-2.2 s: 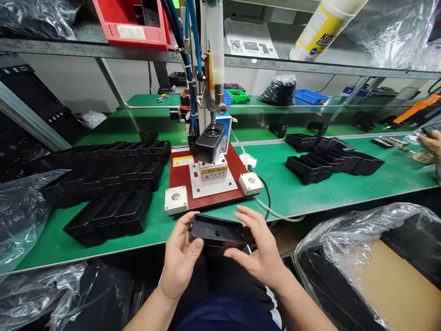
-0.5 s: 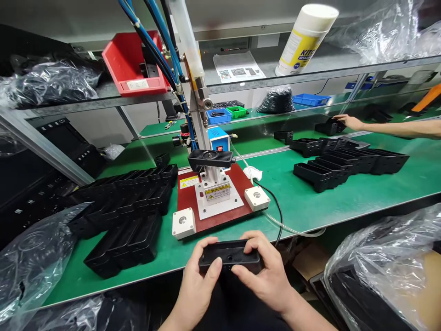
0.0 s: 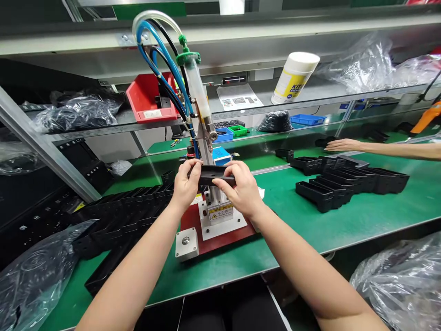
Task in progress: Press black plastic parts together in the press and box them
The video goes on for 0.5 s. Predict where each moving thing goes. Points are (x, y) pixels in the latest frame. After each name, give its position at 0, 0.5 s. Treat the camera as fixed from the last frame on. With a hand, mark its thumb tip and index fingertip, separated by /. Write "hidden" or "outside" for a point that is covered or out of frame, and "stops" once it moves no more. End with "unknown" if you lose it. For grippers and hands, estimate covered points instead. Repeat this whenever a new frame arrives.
right hand: (216, 180)/(225, 181) (222, 166)/(218, 172)

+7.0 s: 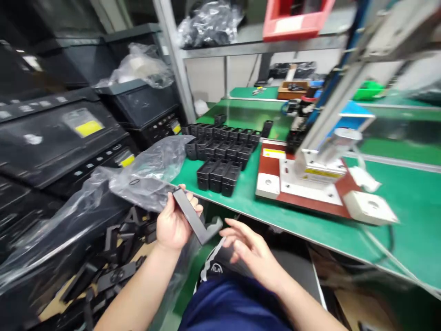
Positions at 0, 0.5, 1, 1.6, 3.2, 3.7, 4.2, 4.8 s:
black plastic ribbed bracket: (194, 217) (285, 265) (286, 258) (296, 243) (354, 136) (354, 136) (354, 136) (372, 143)
left hand: (174, 189)/(183, 188) (328, 313)/(303, 248) (306, 275)/(285, 233) (281, 252)/(283, 220) (292, 150)/(290, 138) (145, 175)/(143, 182) (199, 165)/(199, 163) (370, 148)/(378, 130)
right hand: (229, 243)/(223, 224) (308, 288)/(276, 237) (328, 282)/(284, 241) (322, 265)/(319, 229) unknown

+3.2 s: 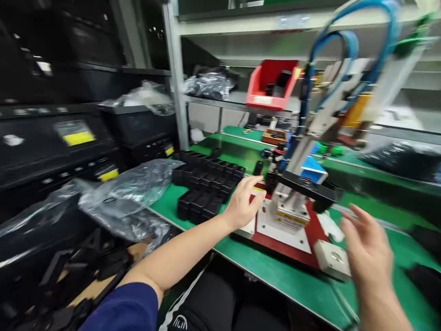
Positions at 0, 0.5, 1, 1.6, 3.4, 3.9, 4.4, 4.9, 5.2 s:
black plastic ribbed bracket: (305, 188) (305, 188) (305, 188) (315, 195) hidden hidden (301, 191) stops
black plastic hollow housing: hidden hidden hidden hidden hidden hidden outside (306, 304) (292, 299)
left hand: (257, 193)/(257, 181) (118, 197)/(114, 204) (175, 195)/(176, 193) (313, 199)/(318, 185) unknown

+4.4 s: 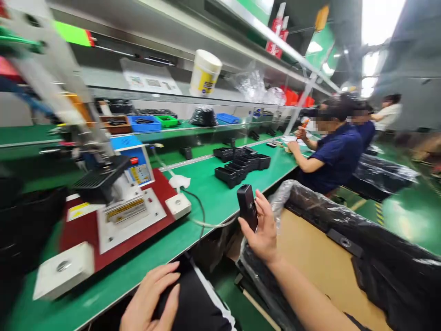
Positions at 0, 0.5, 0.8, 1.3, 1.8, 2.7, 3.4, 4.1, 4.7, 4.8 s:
black plastic ribbed bracket: (103, 178) (103, 178) (103, 178) (103, 178) (103, 178) (103, 178) (103, 172) (107, 172) (102, 167) (103, 168)
black plastic hollow housing: (247, 207) (146, 269) (134, 282) (118, 286) (124, 283) (105, 184) (114, 163) (117, 163) (110, 157) (112, 158)
left hand: (171, 293)/(177, 280) outside/(119, 284) (102, 328)/(77, 301) outside/(21, 312) (81, 313)/(51, 292) (44, 197)/(51, 173) (78, 152)/(97, 151) (79, 156)/(98, 152) (62, 145)/(87, 154) (57, 143)/(78, 156)
right hand: (242, 222)/(258, 201) (104, 329)/(141, 251) (111, 309)/(147, 231) (119, 303)/(126, 259) (124, 298)/(127, 263) (98, 195)/(94, 173) (104, 158)/(105, 168) (108, 158)/(111, 172) (110, 145)/(112, 147) (112, 141)/(112, 143)

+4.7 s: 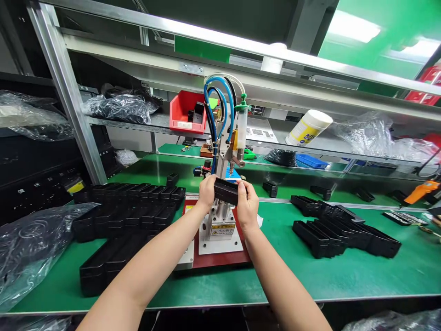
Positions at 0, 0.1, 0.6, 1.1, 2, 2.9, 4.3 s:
black plastic hollow housing: (227, 188) (228, 189) (215, 258) (191, 294) (79, 262) (71, 267) (71, 267)
black plastic ribbed bracket: hidden hidden hidden hidden hidden outside (211, 289)
left hand: (213, 176)/(219, 184) (213, 175)/(217, 184) (199, 253)/(207, 238) outside/(175, 274) (72, 261)/(61, 250) outside (197, 281)/(194, 249)
right hand: (241, 186)/(236, 184) (244, 184)/(238, 182) (242, 241)/(229, 234) (214, 262)/(204, 264) (199, 289)/(199, 289) (184, 294)/(196, 283) (218, 321)/(227, 278)

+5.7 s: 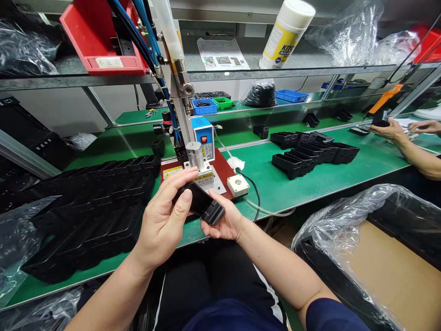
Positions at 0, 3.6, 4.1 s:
black plastic ribbed bracket: (201, 202) (204, 151) (205, 154)
right hand: (211, 191)/(195, 215) (260, 184)/(260, 186) (262, 181)/(261, 185)

